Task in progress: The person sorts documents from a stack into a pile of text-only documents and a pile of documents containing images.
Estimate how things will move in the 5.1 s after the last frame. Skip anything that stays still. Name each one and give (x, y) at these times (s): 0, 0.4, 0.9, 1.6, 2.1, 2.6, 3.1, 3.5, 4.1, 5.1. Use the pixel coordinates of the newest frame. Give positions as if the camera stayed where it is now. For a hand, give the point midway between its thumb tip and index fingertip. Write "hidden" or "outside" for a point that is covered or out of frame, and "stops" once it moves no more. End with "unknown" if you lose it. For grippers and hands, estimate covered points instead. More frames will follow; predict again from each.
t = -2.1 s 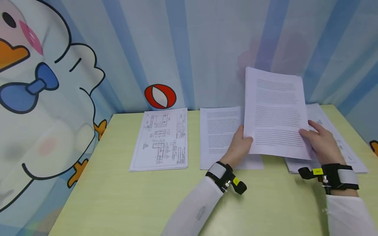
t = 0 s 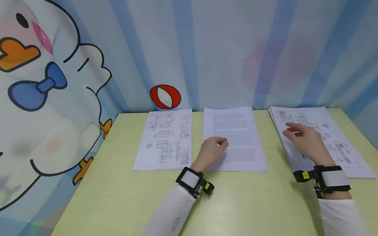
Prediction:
technical drawing sheet with red line: (318, 136) (318, 136) (318, 136) (310, 138) (309, 137) (300, 133) (280, 123) (248, 116) (196, 114) (168, 137)
left hand: (225, 139) (260, 147) (279, 152) (280, 153) (283, 153) (271, 149) (250, 139) (219, 133) (170, 127) (146, 144)
right hand: (278, 127) (312, 127) (320, 138) (322, 140) (319, 139) (304, 133) unknown

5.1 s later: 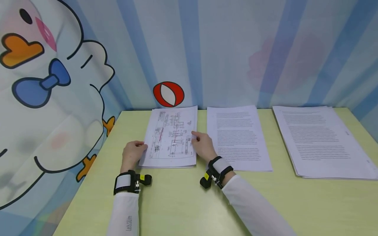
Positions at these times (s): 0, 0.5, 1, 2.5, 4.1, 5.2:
plain text sheet: (320, 140) (320, 140) (320, 140) (320, 140) (298, 119) (237, 133)
left hand: (149, 143) (145, 142) (165, 127) (275, 149) (263, 139) (207, 138)
right hand: (192, 133) (187, 131) (212, 122) (329, 139) (313, 127) (257, 138)

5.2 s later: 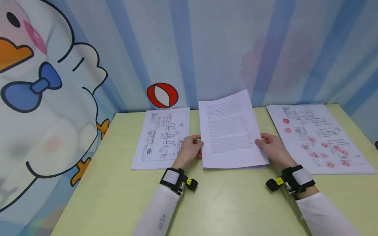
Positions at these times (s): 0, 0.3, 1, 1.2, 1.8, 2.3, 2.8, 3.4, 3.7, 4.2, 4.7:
technical drawing sheet with red stamps: (314, 136) (314, 136) (314, 136) (314, 136) (314, 136) (314, 136) (316, 134) (304, 133) (294, 126) (262, 115) (221, 117)
left hand: (202, 137) (202, 138) (207, 137) (223, 139) (269, 148) (278, 150) (279, 149) (276, 150) (263, 146) (231, 137) (194, 136)
right hand: (251, 135) (251, 136) (261, 134) (270, 130) (303, 126) (324, 134) (323, 139) (316, 135) (309, 126) (277, 123) (241, 127)

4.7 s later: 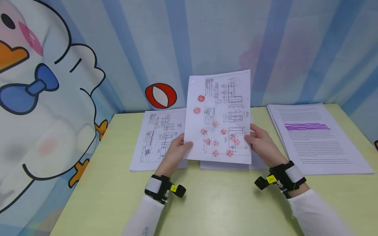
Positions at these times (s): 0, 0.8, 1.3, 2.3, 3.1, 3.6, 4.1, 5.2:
technical drawing sheet with red stamps: (218, 118) (171, 129) (163, 139) stops
left hand: (193, 136) (150, 140) (142, 147) (145, 138) (217, 129) (265, 145) (278, 149) (278, 147)
right hand: (239, 127) (193, 134) (185, 138) (204, 133) (289, 123) (324, 131) (326, 138) (326, 137)

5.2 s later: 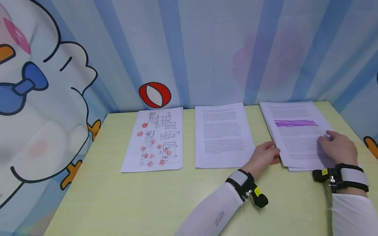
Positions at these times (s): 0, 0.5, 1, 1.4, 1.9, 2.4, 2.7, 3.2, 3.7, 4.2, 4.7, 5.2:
text sheet with purple highlighting: (299, 133) (290, 132) (286, 130) (280, 124) (248, 118) (225, 125) (223, 130) (224, 134) stops
left hand: (271, 144) (268, 145) (261, 140) (252, 137) (221, 132) (201, 136) (200, 140) (197, 139) (196, 136) (238, 143) (271, 148) (273, 145)
right hand: (316, 134) (306, 131) (296, 129) (296, 123) (267, 122) (245, 126) (242, 134) (246, 132) (255, 126) (288, 119) (314, 128) (315, 132)

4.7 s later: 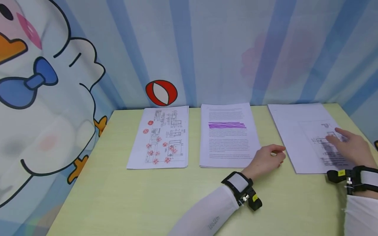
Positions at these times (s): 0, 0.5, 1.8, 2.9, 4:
sheet with small technical drawing: (312, 136) (312, 136) (288, 134) (237, 115) (162, 133)
left hand: (278, 149) (280, 146) (260, 140) (207, 129) (139, 142)
right hand: (323, 130) (323, 135) (301, 126) (252, 120) (184, 136)

